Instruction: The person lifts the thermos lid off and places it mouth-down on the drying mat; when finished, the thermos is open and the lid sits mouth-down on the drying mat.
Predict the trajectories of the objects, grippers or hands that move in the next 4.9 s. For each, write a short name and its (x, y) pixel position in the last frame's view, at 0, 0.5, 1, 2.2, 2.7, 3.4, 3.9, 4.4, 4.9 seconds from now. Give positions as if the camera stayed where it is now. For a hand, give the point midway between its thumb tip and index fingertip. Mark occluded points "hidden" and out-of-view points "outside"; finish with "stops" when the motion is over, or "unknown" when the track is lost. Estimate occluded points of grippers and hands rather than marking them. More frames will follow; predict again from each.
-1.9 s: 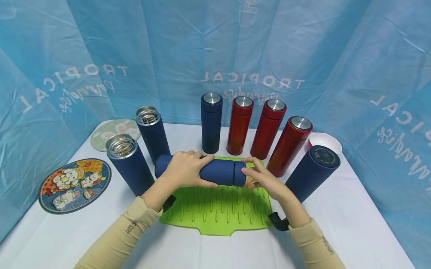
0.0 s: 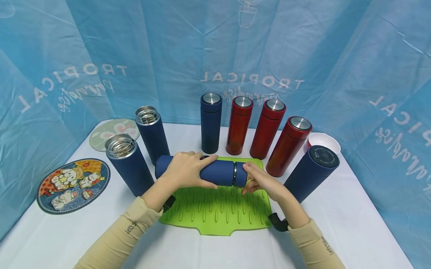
blue thermos body: (195, 170) (195, 169) (196, 169) (196, 169) (198, 159) (189, 141) (189, 130) (185, 128) (184, 128)
left hand: (212, 172) (213, 171) (213, 172) (211, 169) (205, 155) (188, 133) (186, 125) (182, 119) (180, 118)
right hand: (237, 165) (236, 170) (238, 167) (242, 165) (239, 166) (238, 172) stops

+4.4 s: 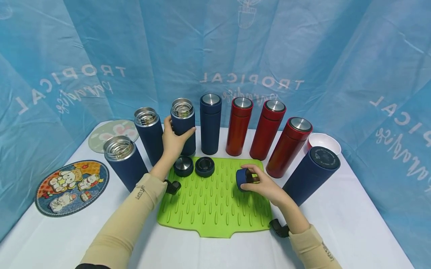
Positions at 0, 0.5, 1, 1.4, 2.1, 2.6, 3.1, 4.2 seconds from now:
blue thermos lid with black top: (243, 179) (243, 179) (243, 180) (243, 179) (242, 176) (231, 166) (225, 165) (225, 167)
right hand: (236, 176) (236, 176) (236, 176) (236, 176) (235, 172) (222, 163) (218, 161) (218, 165)

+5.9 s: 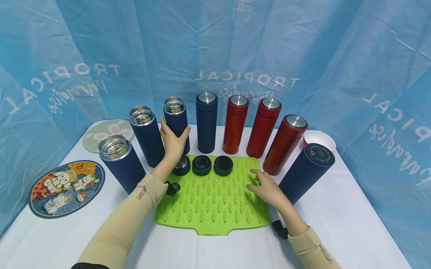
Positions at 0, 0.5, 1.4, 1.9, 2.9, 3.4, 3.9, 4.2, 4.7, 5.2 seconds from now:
blue thermos body: (206, 129) (206, 129) (206, 129) (206, 128) (207, 129) (207, 129) (206, 124) (202, 127) (197, 148) (192, 162)
blue thermos lid with silver top: (207, 102) (207, 102) (207, 102) (207, 102) (208, 103) (208, 103) (202, 96) (198, 93) (205, 118) (224, 150)
left hand: (171, 121) (183, 128) (198, 125) (200, 119) unknown
right hand: (244, 176) (244, 177) (243, 179) (243, 179) (248, 187) (249, 187) (248, 187) (248, 187) (247, 187) (243, 167)

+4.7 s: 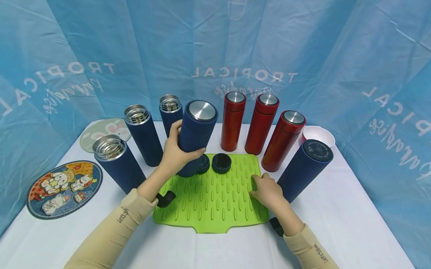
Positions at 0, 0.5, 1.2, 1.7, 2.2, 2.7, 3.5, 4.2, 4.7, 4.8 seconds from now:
blue thermos body: (193, 146) (188, 161) (185, 171) stops
blue thermos lid with silver top: (201, 116) (221, 148) (232, 172) (231, 173) (231, 174) (232, 175) (232, 172) (232, 175) stops
left hand: (192, 135) (199, 157) (205, 173) (205, 175) stops
right hand: (246, 184) (241, 165) (229, 155) (224, 165) (224, 167) (223, 171) (226, 164) (229, 168) stops

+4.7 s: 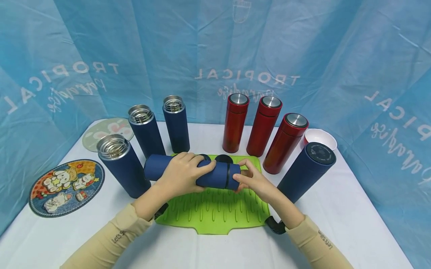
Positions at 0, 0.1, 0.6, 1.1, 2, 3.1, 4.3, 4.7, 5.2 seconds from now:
blue thermos body: (187, 171) (187, 172) (187, 173) (187, 174) (188, 174) (188, 174) (187, 173) (188, 173) (191, 159)
blue thermos lid with silver top: (234, 176) (234, 177) (234, 177) (235, 177) (235, 177) (237, 177) (238, 176) (243, 173) (245, 172)
left hand: (206, 176) (206, 177) (207, 176) (209, 177) (210, 176) (211, 176) (210, 176) (208, 174) (201, 150)
right hand: (230, 171) (229, 171) (229, 178) (234, 161) (229, 173) (236, 160) (233, 172) (239, 167) (239, 168)

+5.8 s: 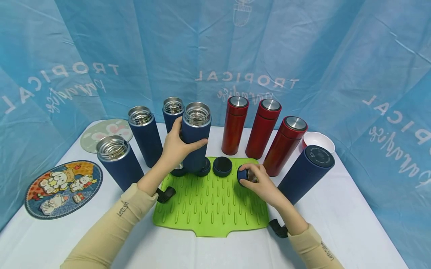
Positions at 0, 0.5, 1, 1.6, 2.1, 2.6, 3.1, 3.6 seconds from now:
blue thermos body: (195, 141) (202, 130) stops
left hand: (193, 127) (199, 118) (203, 116) (203, 117) (201, 116) (200, 116) (198, 120) (193, 134)
right hand: (235, 175) (234, 176) (234, 177) (233, 178) (233, 178) (233, 177) (237, 169) (237, 166)

